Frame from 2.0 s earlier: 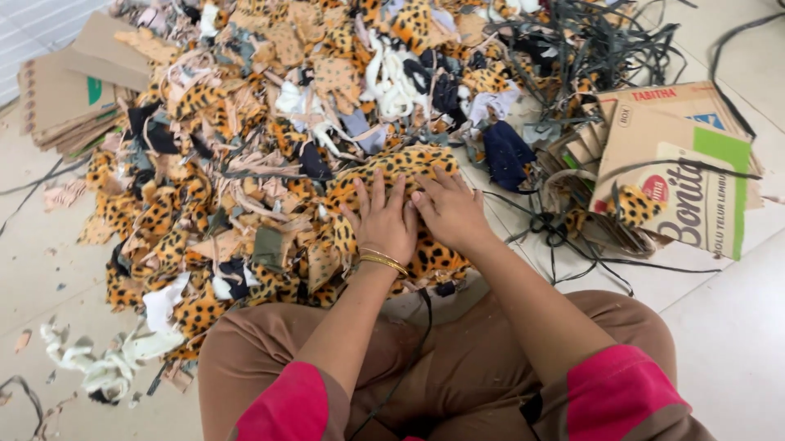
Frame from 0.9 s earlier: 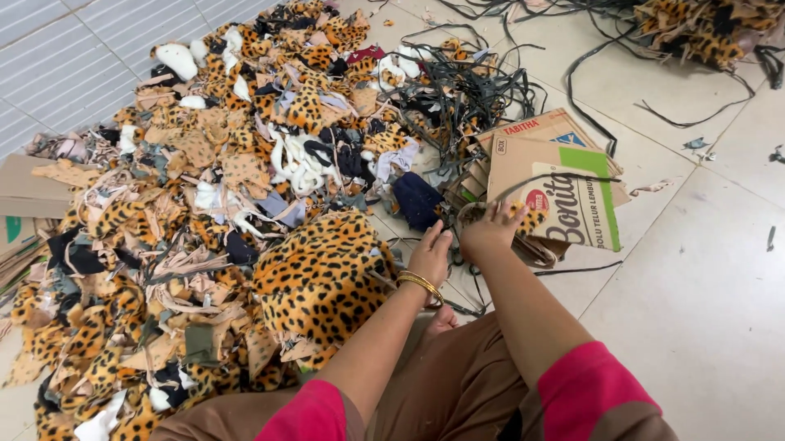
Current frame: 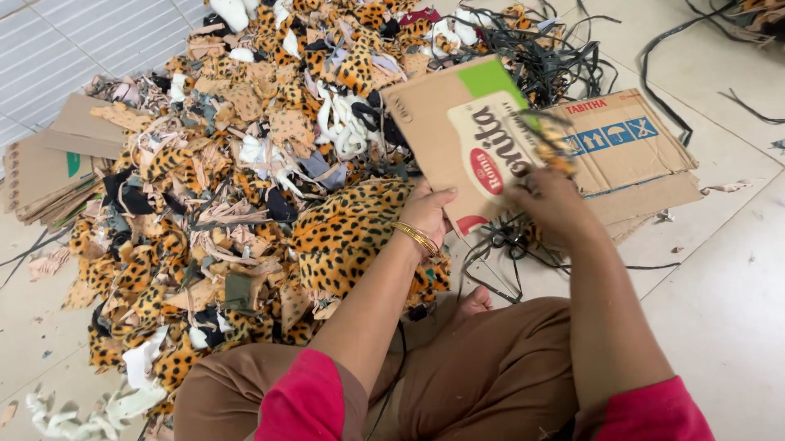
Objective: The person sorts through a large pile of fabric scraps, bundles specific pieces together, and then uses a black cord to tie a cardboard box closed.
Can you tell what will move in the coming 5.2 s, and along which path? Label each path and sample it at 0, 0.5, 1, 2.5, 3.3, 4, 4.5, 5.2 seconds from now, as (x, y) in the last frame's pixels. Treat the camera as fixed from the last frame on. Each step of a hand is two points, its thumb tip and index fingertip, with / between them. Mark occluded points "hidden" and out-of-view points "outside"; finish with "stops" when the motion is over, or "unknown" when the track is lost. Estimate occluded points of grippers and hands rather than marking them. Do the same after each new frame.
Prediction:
Bonita printed cardboard sheet: (466, 142) (404, 191) (361, 246) (363, 250) (359, 250) (361, 255) (358, 250) (359, 247)
small leopard-print scrap: (554, 152) (591, 177) stops
black cord: hidden hidden hidden (470, 242) (354, 264) (426, 221) (364, 264) (299, 250)
left hand: (457, 186)/(446, 170) (365, 240)/(351, 207) (317, 276)/(283, 260) (391, 276)/(371, 234) (389, 276)/(371, 237) (366, 246)/(369, 237) (354, 233)/(360, 239) (304, 294)/(310, 293)
right hand: (500, 201)/(519, 186) (471, 204)/(476, 178) (422, 238)/(430, 221) (506, 240)/(505, 243) (355, 249)/(342, 249) (535, 162)/(540, 148) (366, 252)/(353, 225) (357, 258)/(346, 243)

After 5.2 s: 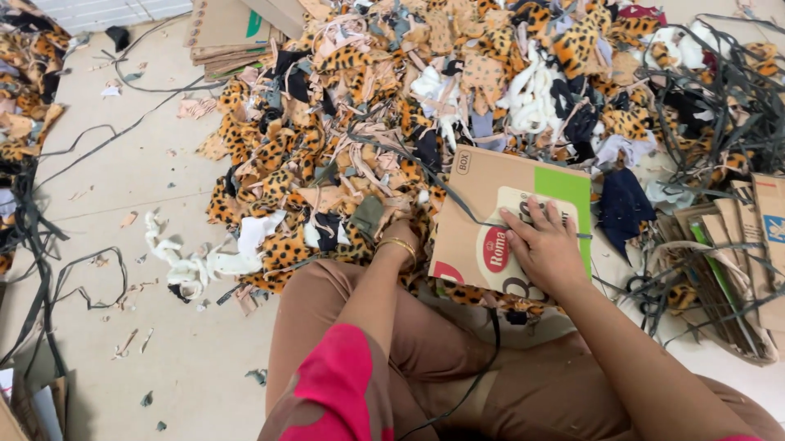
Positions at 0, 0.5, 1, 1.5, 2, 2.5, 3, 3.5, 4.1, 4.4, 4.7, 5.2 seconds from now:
black cord: (456, 200) (459, 200) (458, 200) (462, 203) (540, 188) (668, 123) (508, 179) (543, 196) (530, 195) (518, 201) (515, 209) (509, 212)
left hand: (409, 240)/(411, 241) (397, 207)/(384, 198) (401, 229)/(395, 229) (394, 204)/(383, 207) (522, 202)/(530, 193) (525, 176)/(530, 140) (557, 187)/(566, 184) (537, 197)/(546, 185) (533, 195)/(544, 192) (479, 189)/(483, 175) (473, 201)/(474, 186) (453, 191)/(435, 202)
right hand: (507, 234)/(499, 213) (509, 233)/(500, 210) (508, 232)/(499, 211) (505, 231)/(498, 213) (585, 180)/(569, 187) (686, 160)/(646, 159) (584, 175)/(573, 155) (557, 235)/(551, 234) (551, 169)/(538, 176) (562, 192)/(571, 201) (573, 203)/(584, 211) (582, 212)/(587, 224)

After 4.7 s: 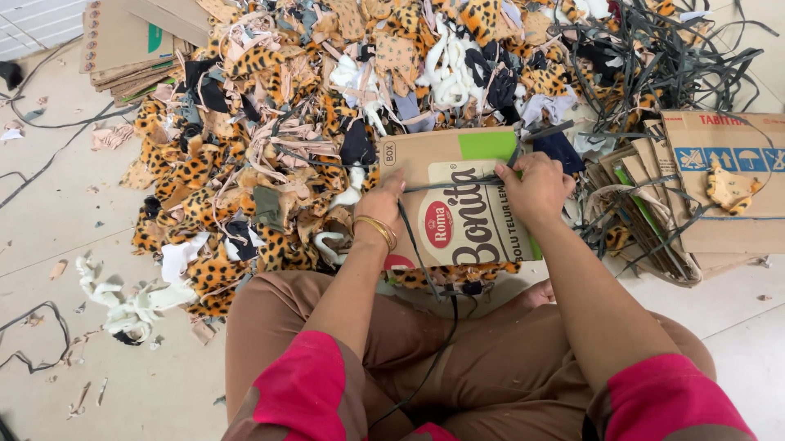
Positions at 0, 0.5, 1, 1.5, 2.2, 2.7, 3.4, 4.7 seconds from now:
black cord: (448, 185) (444, 189) (474, 180) (458, 182) (443, 173) (439, 186) (440, 191) (450, 190)
left hand: (405, 184)/(405, 170) (383, 178)/(370, 192) (457, 190)/(455, 179) (461, 186)/(458, 182) (438, 168)/(435, 154) (436, 191)/(416, 202) (426, 199)/(416, 204) (436, 197)/(439, 192)
right hand: (499, 169)/(512, 175) (512, 176)/(520, 187) (505, 169)/(516, 181) (451, 206)/(457, 171) (440, 184)/(447, 186) (445, 187)/(449, 191) (446, 186)/(452, 191) (451, 187)/(458, 185)

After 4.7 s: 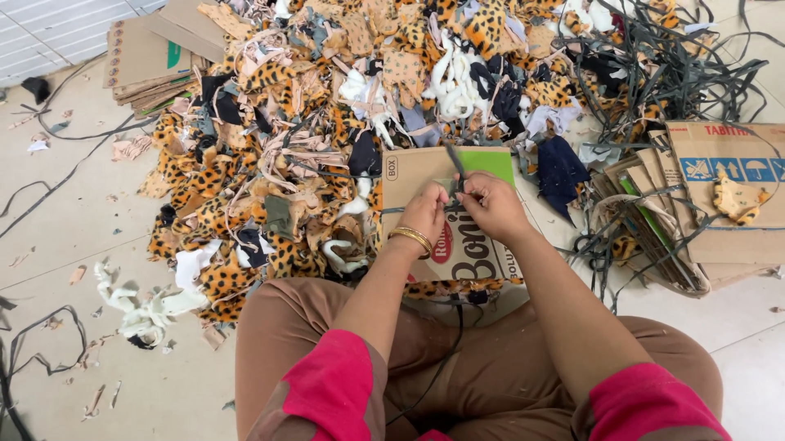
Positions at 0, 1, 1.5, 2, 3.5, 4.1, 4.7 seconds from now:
black cord: (454, 198) (447, 214) (454, 209) (449, 201) (483, 213) stops
black cord: hidden (460, 308) (460, 308) (460, 308) (462, 221) (447, 186) (441, 201)
left hand: (441, 206)/(444, 201) (444, 216)/(443, 212) (439, 219)/(428, 226) (451, 205)/(440, 193) (463, 222)/(478, 207) (449, 187)/(441, 190) (451, 215)/(445, 220)
right hand: (456, 196)/(462, 193) (452, 213)/(450, 215) (479, 188)/(472, 185) (465, 239)/(461, 238) (492, 142)/(483, 155) (441, 152)/(450, 151) (400, 164)/(397, 165)

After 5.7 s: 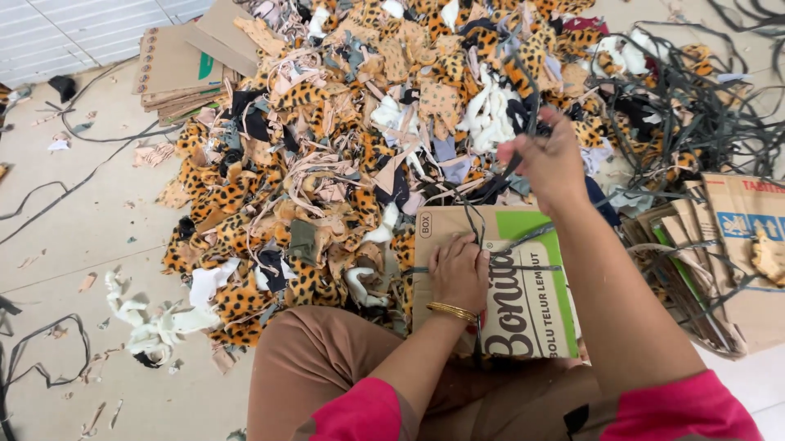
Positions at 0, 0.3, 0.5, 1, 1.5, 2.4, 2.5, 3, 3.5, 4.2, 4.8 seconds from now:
black cord: (481, 227) (487, 243) (487, 274) (487, 278) (492, 272) (497, 266) (498, 266) (482, 268) (486, 270) (489, 273) (486, 285)
left hand: (488, 253)/(480, 259) (490, 249)/(484, 253) (485, 243)/(482, 252) (480, 256)/(473, 254) (480, 252)/(478, 250) (493, 233)/(492, 238) (495, 233)/(492, 236) (477, 231)/(470, 233) (479, 226)/(470, 230) (487, 221)/(487, 224) (495, 262)/(492, 260)
right hand: (521, 136)/(545, 112) (521, 227)/(514, 226) (512, 292)/(502, 286) (488, 317)/(481, 320) (522, 282)/(509, 278) (554, 288)/(544, 283) (532, 286)/(519, 239) (497, 292)/(483, 290) (493, 309)/(484, 312) (492, 307)/(481, 301) (498, 309)/(487, 311)

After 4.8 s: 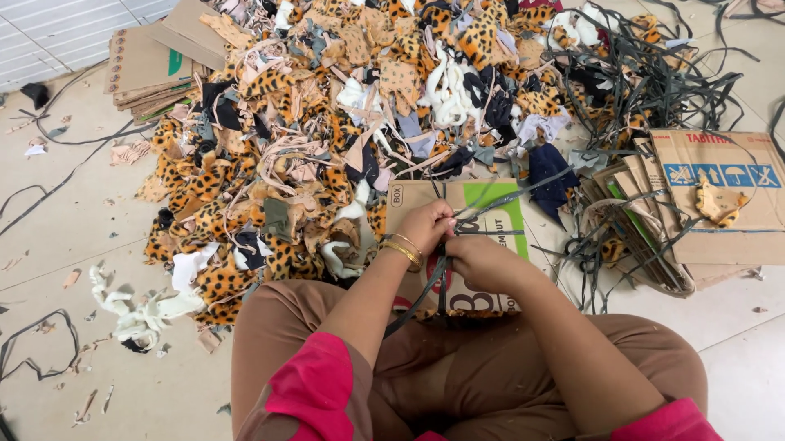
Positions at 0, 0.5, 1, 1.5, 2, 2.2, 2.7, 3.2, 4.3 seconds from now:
Bonita printed cardboard sheet: (456, 247) (456, 247) (456, 247) (456, 247) (456, 247) (456, 247) (456, 247) (455, 253) (458, 219)
stack of leopard-print fabric: (460, 316) (460, 316) (460, 316) (460, 316) (460, 316) (460, 316) (460, 316) (451, 328) (452, 299)
black cord: (478, 232) (478, 232) (478, 232) (478, 232) (478, 232) (478, 232) (478, 232) (446, 253) (445, 211)
black cord: (445, 241) (452, 226) (445, 228) (445, 229) (448, 231) (448, 234) (446, 240) (445, 247) (444, 216)
left hand: (455, 221)/(453, 221) (448, 226)/(446, 224) (443, 223)/(443, 220) (454, 242)/(442, 226) (440, 238)/(431, 238) (431, 238)/(424, 239) (360, 216)/(363, 238) (393, 216)/(391, 241) (347, 214)/(386, 226)
right hand: (455, 260)/(447, 265) (461, 206)/(463, 207) (444, 229)/(447, 229) (451, 222)/(447, 230) (461, 220)/(461, 217) (477, 223)/(478, 219) (516, 197)/(551, 209) (518, 204)/(499, 234) (518, 182)/(491, 198)

